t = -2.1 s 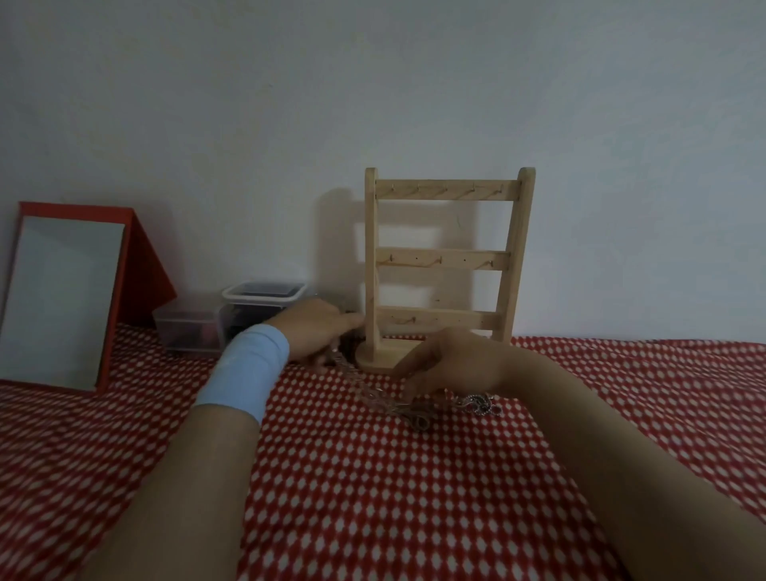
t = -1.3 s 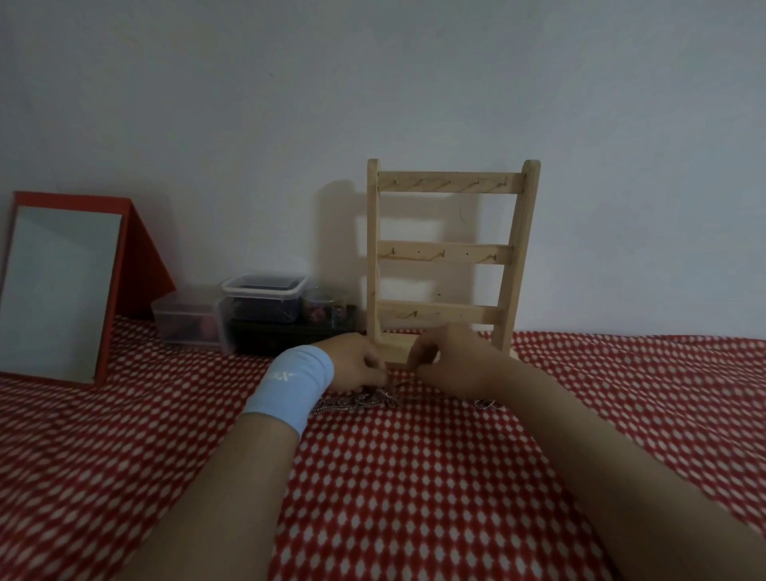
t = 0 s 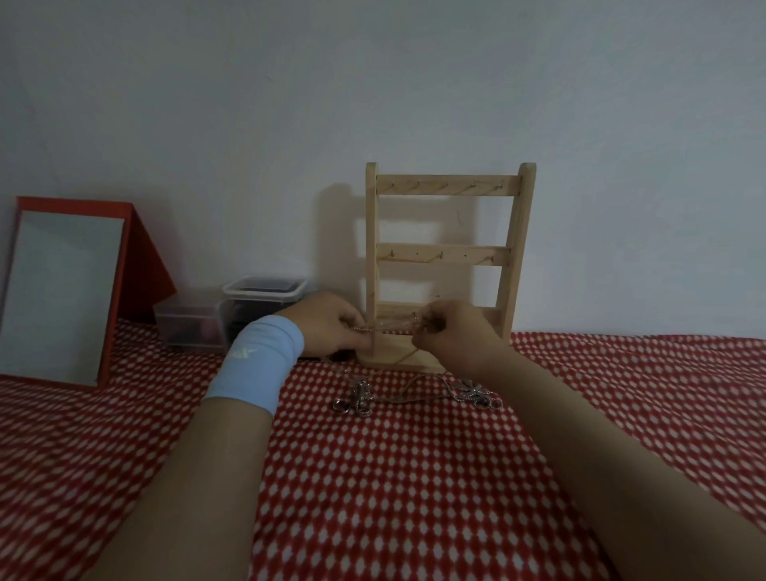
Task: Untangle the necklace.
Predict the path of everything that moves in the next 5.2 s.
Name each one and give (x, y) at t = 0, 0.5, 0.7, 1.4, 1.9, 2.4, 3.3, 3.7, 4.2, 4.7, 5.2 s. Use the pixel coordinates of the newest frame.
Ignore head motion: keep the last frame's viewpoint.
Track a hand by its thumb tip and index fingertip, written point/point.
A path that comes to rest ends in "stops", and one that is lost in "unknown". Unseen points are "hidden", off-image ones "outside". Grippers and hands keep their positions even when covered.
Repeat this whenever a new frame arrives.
tangled silver chain necklace: (389, 359) (357, 396) (360, 398) (380, 366) (374, 358) (375, 379) (388, 387) (382, 380) (390, 386) (394, 388) (381, 385)
left hand: (374, 340)/(370, 340) (349, 367)/(365, 367) (349, 389)/(366, 385) (373, 328)/(375, 322) (355, 311)/(361, 309) (379, 316)/(386, 309) (380, 332)/(381, 339) (380, 329)/(383, 338) (385, 336)/(383, 338) (403, 329)/(395, 333) (382, 316)/(383, 330)
right hand: (415, 340)/(414, 334) (380, 383)/(365, 386) (374, 388)/(364, 389) (378, 339)/(375, 355) (385, 340)/(388, 361) (380, 330)/(378, 342) (399, 322)/(393, 331) (393, 322)/(389, 332) (392, 340)/(392, 355) (397, 319)/(385, 338) (392, 330)/(389, 348)

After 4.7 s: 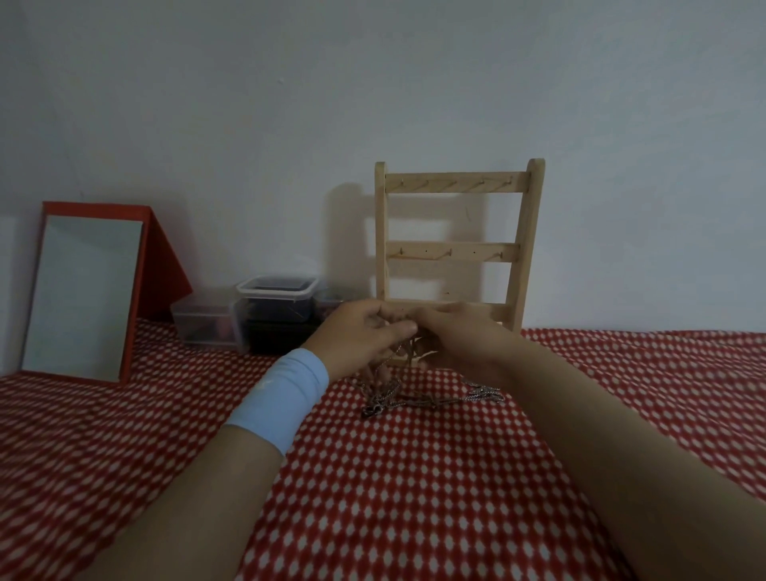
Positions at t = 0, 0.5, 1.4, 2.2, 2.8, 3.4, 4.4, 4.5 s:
tangled silver chain necklace: (405, 383) (391, 381) (410, 364) (402, 383) (405, 368) (418, 380) (396, 388) (406, 390)
left hand: (412, 325)/(405, 330) (392, 313)/(393, 327) (395, 329)/(399, 335) (402, 330)/(406, 319) (329, 312)/(327, 299) (356, 346)/(361, 356) (334, 346)/(347, 353) (397, 368)/(407, 378)
right hand: (407, 315)/(395, 335) (402, 326)/(399, 344) (420, 311)/(414, 320) (412, 296)/(412, 326) (442, 302)/(464, 318) (431, 325)/(428, 329) (413, 422)/(399, 371) (414, 422)/(401, 377)

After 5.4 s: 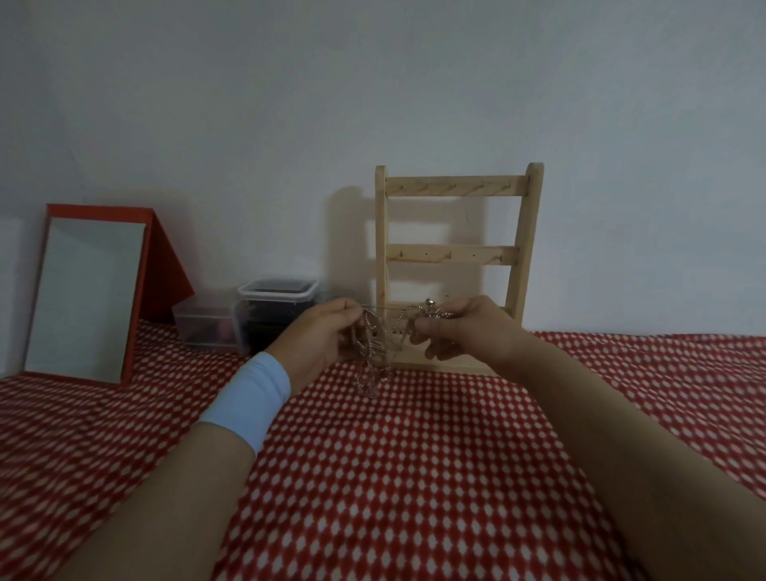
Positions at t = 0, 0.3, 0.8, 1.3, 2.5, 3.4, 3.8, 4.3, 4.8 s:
tangled silver chain necklace: (381, 341) (372, 358) (373, 363) (383, 360) (390, 337) (379, 380) (377, 376) (370, 370) (385, 377)
left hand: (365, 310)/(366, 325) (338, 349)/(313, 365) (385, 337)/(390, 341) (394, 340)/(397, 346) (381, 347)/(380, 360) (384, 362)/(376, 384) (385, 355)/(389, 372) (368, 353)/(379, 354) (398, 336)/(395, 349)
right hand: (417, 325)/(414, 332) (414, 326)/(405, 333) (407, 346)/(406, 351) (415, 333)/(414, 343) (450, 275)/(442, 279) (392, 356)/(384, 363) (401, 362)/(394, 370) (396, 348)/(399, 369) (397, 331)/(390, 345)

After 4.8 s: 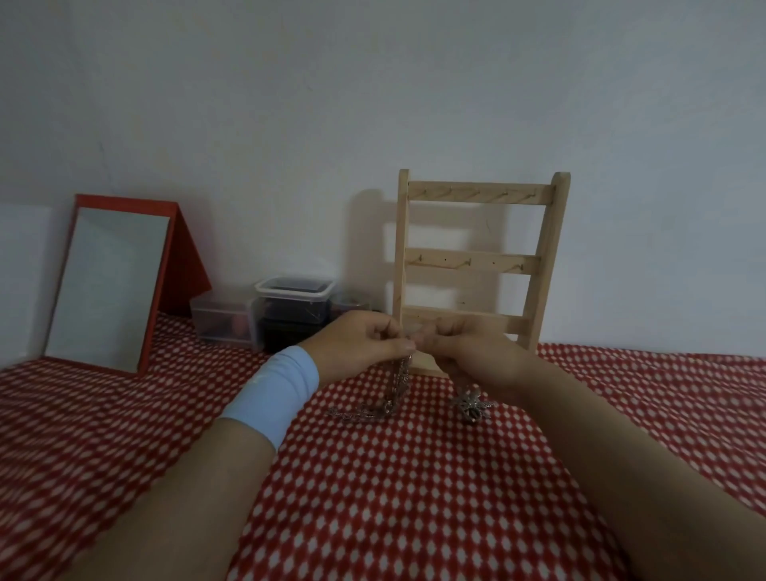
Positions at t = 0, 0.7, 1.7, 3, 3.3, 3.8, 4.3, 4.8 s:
tangled silver chain necklace: (401, 381) (399, 383) (403, 389) (393, 393) (395, 391) (393, 397) (399, 384) (412, 390)
left hand: (416, 341)/(413, 353) (405, 342)/(416, 358) (419, 352)/(413, 345) (403, 338)/(403, 344) (404, 334)/(403, 342) (403, 357)/(402, 355) (404, 327)/(407, 346) (415, 347)/(417, 361)
right hand: (415, 336)/(407, 349) (414, 335)/(417, 354) (415, 333)/(426, 361) (412, 352)/(410, 363) (405, 361)/(401, 346) (408, 357)/(407, 359) (408, 343)/(407, 350) (414, 351)/(418, 353)

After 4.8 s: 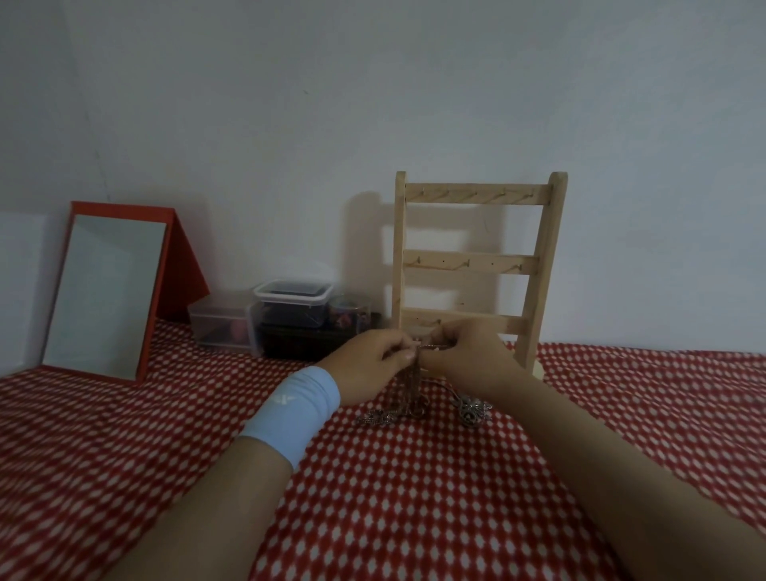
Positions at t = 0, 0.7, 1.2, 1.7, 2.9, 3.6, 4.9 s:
tangled silver chain necklace: (413, 393) (404, 394) (400, 395) (392, 386) (386, 437) (389, 424) (396, 429)
left hand: (415, 350)/(418, 364) (408, 349)/(409, 345) (399, 343)/(401, 355) (388, 314)/(380, 346) (383, 403)/(378, 408) (388, 398)/(375, 405) (400, 411)/(410, 405)
right hand: (415, 354)/(418, 356) (419, 339)/(415, 356) (405, 352)/(405, 366) (418, 346)/(420, 357) (455, 413)/(440, 407) (471, 386)/(451, 396) (440, 413)/(429, 408)

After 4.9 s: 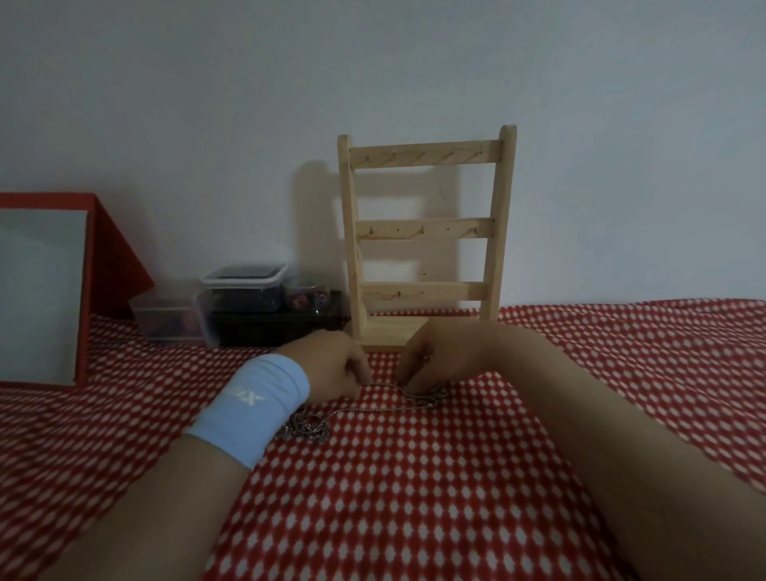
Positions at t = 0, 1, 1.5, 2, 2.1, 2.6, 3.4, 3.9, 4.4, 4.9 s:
tangled silver chain necklace: (359, 407) (360, 405) (377, 400) (368, 394) (369, 391) (383, 389) (364, 368) (365, 373) stops
left hand: (362, 389)/(372, 381) (357, 381)/(362, 382) (356, 415)/(356, 393) (313, 365)/(299, 376) (300, 387)/(280, 386) (379, 369)/(375, 375) (368, 325)/(374, 339) (364, 335)/(367, 337) (364, 315)/(365, 320) (347, 331)/(356, 332)
right hand: (402, 387)/(391, 383) (448, 373)/(449, 363) (415, 380)/(426, 378) (382, 393)/(374, 371) (378, 393)/(385, 375) (389, 373)/(402, 383) (379, 335)/(371, 356) (370, 324)/(383, 352) (372, 323)/(375, 353) (368, 325)/(367, 348)

